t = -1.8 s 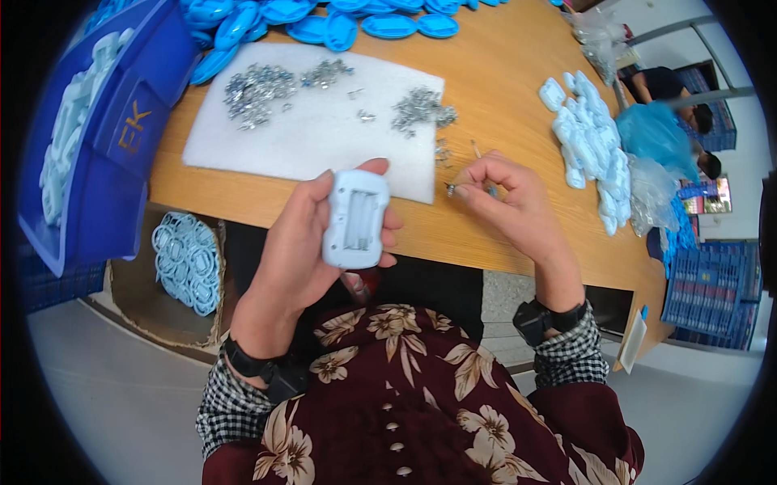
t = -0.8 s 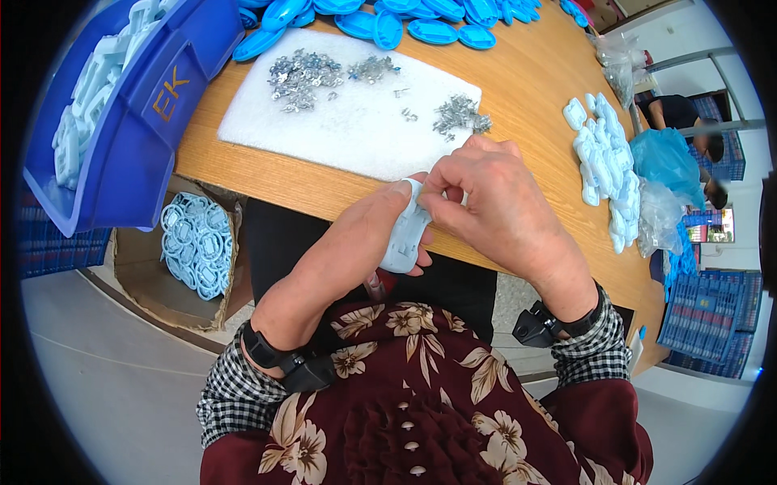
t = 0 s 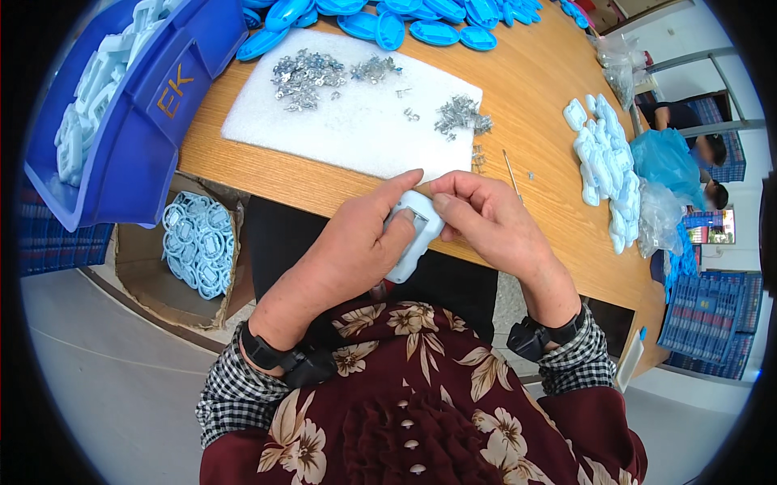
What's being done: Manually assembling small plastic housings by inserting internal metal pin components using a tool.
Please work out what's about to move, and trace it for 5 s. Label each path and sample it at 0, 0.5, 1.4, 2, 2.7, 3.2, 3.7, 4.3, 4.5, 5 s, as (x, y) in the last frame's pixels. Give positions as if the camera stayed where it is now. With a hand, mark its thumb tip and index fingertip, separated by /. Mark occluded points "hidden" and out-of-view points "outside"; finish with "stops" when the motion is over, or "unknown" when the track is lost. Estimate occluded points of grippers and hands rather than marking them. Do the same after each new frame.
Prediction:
light blue plastic housing: (413, 235) (381, 236) (112, 89) hidden hidden hidden hidden hidden hidden hidden
light blue plastic housing: hidden hidden hidden (612, 186) (596, 192) (512, 228) (450, 200) (438, 196) stops
small metal spring contact: hidden hidden hidden hidden hidden hidden hidden (490, 146) (487, 175) (462, 186)
left hand: (403, 212)/(415, 179) (385, 201)/(418, 223) (87, 70)/(154, 34) (257, 130)/(262, 82) (411, 213)/(414, 202) (483, 221)/(480, 185) (424, 183)/(428, 169) (431, 188)/(432, 175) (435, 188)/(436, 175) (449, 192)/(444, 165)
right hand: (432, 202)/(423, 203) (424, 218)/(428, 208) (494, 220)/(496, 219) (547, 202)/(545, 195) (593, 192)/(600, 169) (480, 245)/(467, 224) (527, 165)/(528, 158) (496, 154)/(502, 154) (496, 182)/(503, 185) (469, 199)/(483, 197)

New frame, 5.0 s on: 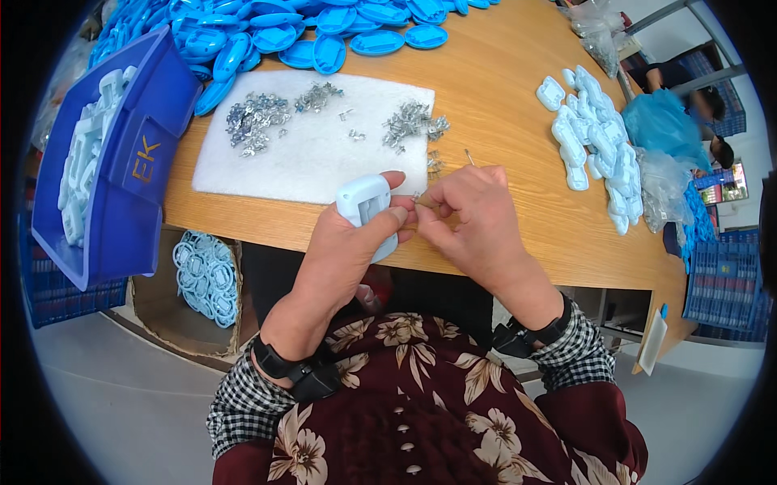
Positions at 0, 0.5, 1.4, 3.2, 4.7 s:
light blue plastic housing: (368, 216) (358, 212) (359, 227) (295, 210) (349, 229)
small metal spring contact: (415, 199) (398, 196) (410, 220) (369, 219) hidden
left hand: (400, 208)/(398, 180) (391, 196)/(392, 170) (400, 221)/(395, 183) (290, 170)/(334, 140) (348, 200)/(379, 182)
right hand: (425, 210)/(439, 207) (416, 215)/(417, 200) (423, 225)/(422, 222) (374, 221)/(369, 221) (402, 205)/(398, 193)

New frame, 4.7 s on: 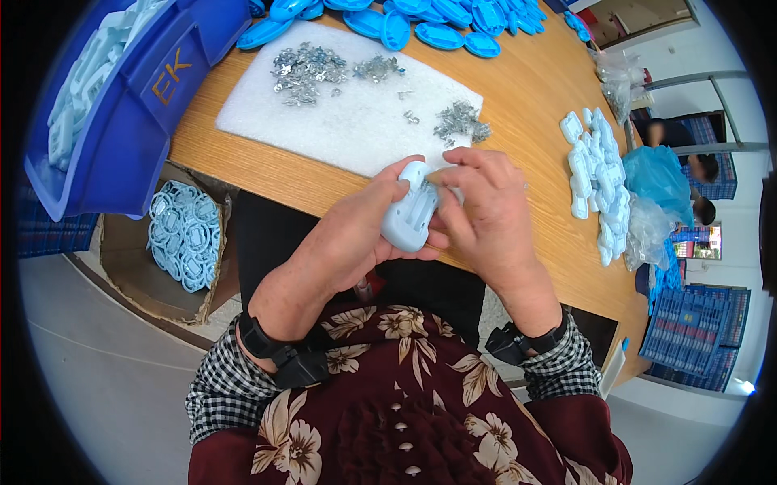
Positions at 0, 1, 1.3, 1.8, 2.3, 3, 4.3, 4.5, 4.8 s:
light blue plastic housing: (412, 207) (419, 223) (406, 254) (363, 224) (320, 206) (270, 159) (346, 163) (360, 177) (384, 191)
small metal contact: hidden hidden hidden hidden hidden hidden (394, 164) (405, 165) (425, 167)
left hand: (397, 178)/(421, 168) (415, 201)/(427, 172) (418, 219)/(436, 215) (362, 196)/(383, 171) (325, 198)/(344, 157) (306, 160)/(294, 122) (366, 148)/(363, 126) (328, 134)/(381, 130) (353, 143)/(408, 142)
right hand: (447, 195)/(449, 183) (445, 208)/(435, 189) (437, 242)/(438, 214) (428, 156)/(424, 140) (347, 99)/(350, 96) (349, 137)/(356, 134) (404, 165)/(396, 171) (420, 169)/(416, 169) (438, 174)/(438, 172)

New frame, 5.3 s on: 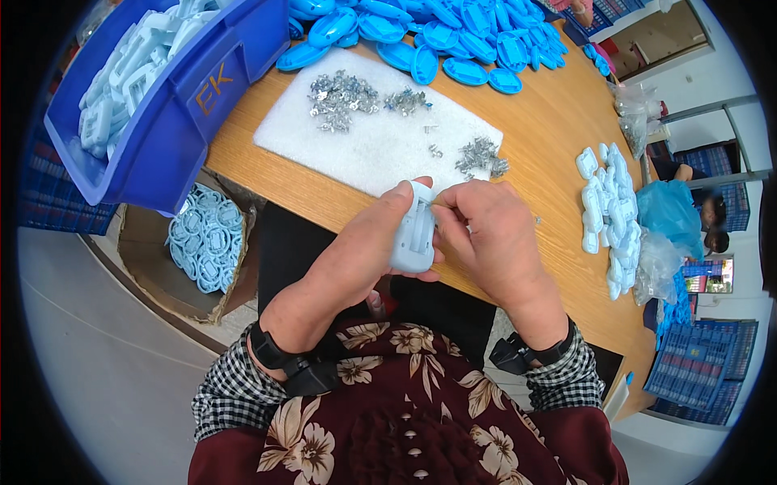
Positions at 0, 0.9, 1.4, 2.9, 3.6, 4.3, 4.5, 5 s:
light blue plastic housing: (414, 227) (414, 229) (437, 204) (373, 178) (396, 191) (413, 220) (415, 222) (418, 224)
left hand: (400, 185)/(427, 190) (408, 185)/(432, 196) (443, 179)/(443, 178) (391, 172)/(386, 141) (422, 206)/(419, 151) (401, 174)/(439, 184) (406, 177)/(436, 189) (412, 180)/(437, 193)
right hand: (442, 214)/(449, 208) (442, 241)/(433, 224) (449, 214)/(457, 205) (431, 173)/(434, 167) (438, 211)/(439, 203) (454, 210)/(458, 209) (452, 211)/(461, 211) (446, 212)/(446, 202)

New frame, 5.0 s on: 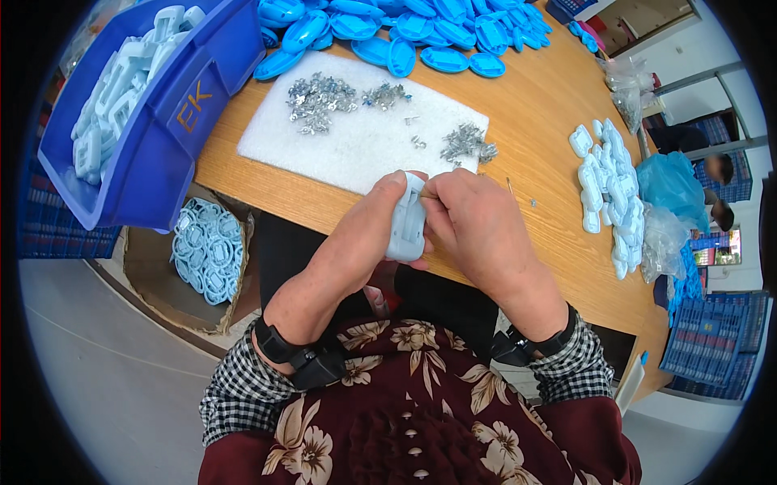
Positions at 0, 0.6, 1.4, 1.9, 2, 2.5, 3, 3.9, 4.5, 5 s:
light blue plastic housing: (408, 218) (411, 223) (396, 242) (378, 227) (367, 228) hidden hidden hidden hidden hidden
left hand: (397, 174)/(426, 185) (392, 177)/(429, 181) (409, 212)/(434, 223) (382, 190)/(441, 196) (356, 181)/(426, 183) unknown
right hand: (433, 203)/(433, 193) (442, 199)/(436, 184) (438, 228)/(430, 217) (475, 209)/(467, 202) (492, 216)/(485, 213) (534, 225)/(525, 221) (558, 252)/(552, 249) (532, 269)/(535, 268) stops

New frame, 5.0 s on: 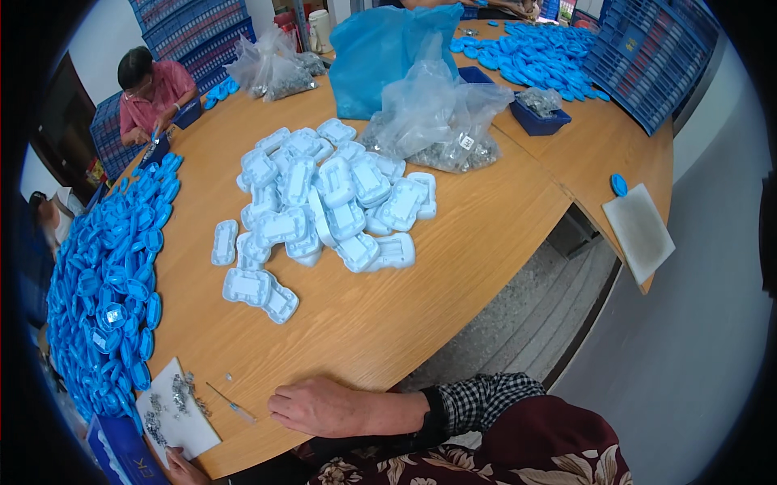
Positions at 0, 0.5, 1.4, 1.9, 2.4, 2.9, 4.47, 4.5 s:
right hand: (283, 419)/(288, 412) (278, 416)/(282, 406) (285, 397)/(286, 389) (400, 86)/(431, 56) (303, 364)/(314, 359) (319, 375)/(326, 369) (324, 380)/(330, 376) (326, 380)/(331, 376)

